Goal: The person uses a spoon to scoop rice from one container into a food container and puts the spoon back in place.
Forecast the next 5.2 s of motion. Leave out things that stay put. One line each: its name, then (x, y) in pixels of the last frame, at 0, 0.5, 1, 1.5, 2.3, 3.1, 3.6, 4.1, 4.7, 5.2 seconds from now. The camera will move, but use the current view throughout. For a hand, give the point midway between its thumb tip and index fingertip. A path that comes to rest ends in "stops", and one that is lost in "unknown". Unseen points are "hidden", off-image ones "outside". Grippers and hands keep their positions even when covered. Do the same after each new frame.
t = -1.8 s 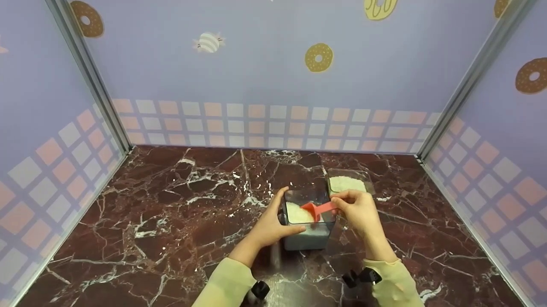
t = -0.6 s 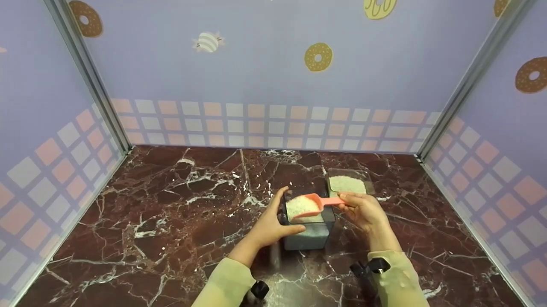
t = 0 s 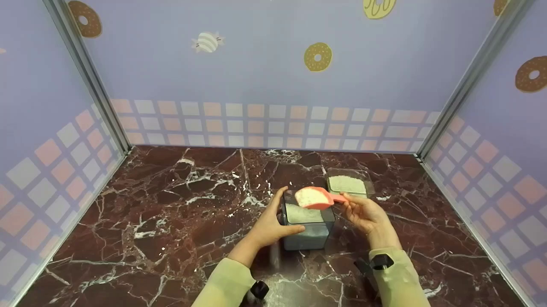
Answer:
red plastic scoop: (320, 199) (352, 177) (369, 180) (374, 168) (318, 206) (312, 210) (308, 209) (309, 207) (314, 203) (319, 198)
right hand: (339, 192) (374, 182) (386, 178) (386, 172) (323, 197) (325, 195) (327, 193) (330, 192) (337, 191) (340, 191)

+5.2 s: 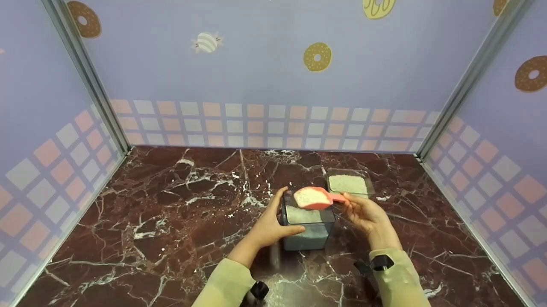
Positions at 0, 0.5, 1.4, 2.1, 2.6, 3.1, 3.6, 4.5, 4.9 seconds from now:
red plastic scoop: (319, 199) (352, 177) (371, 180) (349, 171) (318, 209) (313, 213) (307, 211) (313, 205) (317, 202)
right hand: (340, 192) (377, 181) (384, 179) (380, 170) (322, 198) (320, 199) (325, 195) (336, 192) (339, 192)

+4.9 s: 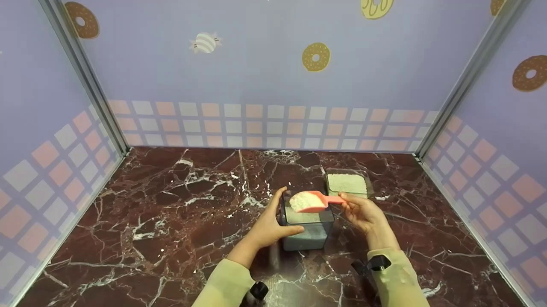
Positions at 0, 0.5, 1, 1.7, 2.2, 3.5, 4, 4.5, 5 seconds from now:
red plastic scoop: (316, 202) (330, 190) (360, 181) (372, 179) (372, 171) (312, 217) (306, 213) (307, 207) (315, 203)
right hand: (338, 192) (354, 185) (385, 183) (388, 178) (384, 172) (319, 203) (321, 197) (329, 193) (339, 191)

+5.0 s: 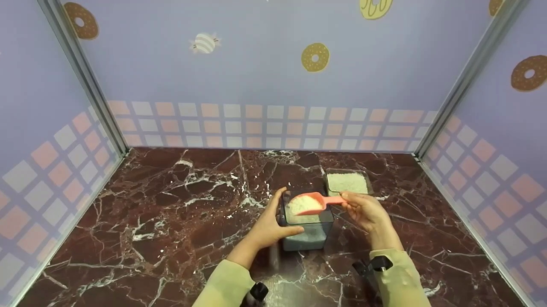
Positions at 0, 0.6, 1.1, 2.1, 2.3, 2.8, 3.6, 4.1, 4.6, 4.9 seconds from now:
red plastic scoop: (315, 203) (328, 191) (358, 178) (371, 173) (363, 166) (316, 204) (308, 216) (306, 212) (308, 209) (311, 206)
right hand: (338, 191) (351, 187) (380, 180) (384, 174) (389, 170) (332, 191) (313, 203) (321, 196) (331, 193) (335, 193)

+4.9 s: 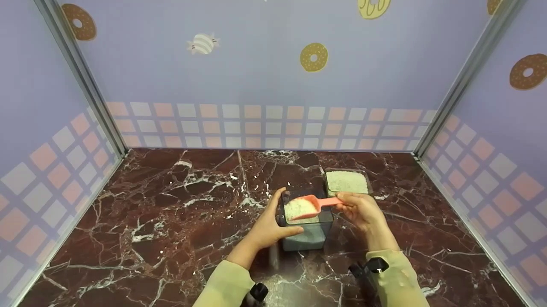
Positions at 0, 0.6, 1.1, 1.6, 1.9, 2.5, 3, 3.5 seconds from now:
red plastic scoop: (310, 206) (317, 201) (348, 177) (359, 180) (366, 179) (371, 171) (322, 193) (304, 213)
right hand: (334, 193) (337, 193) (373, 180) (379, 179) (384, 178) (382, 172) (351, 181) (321, 195)

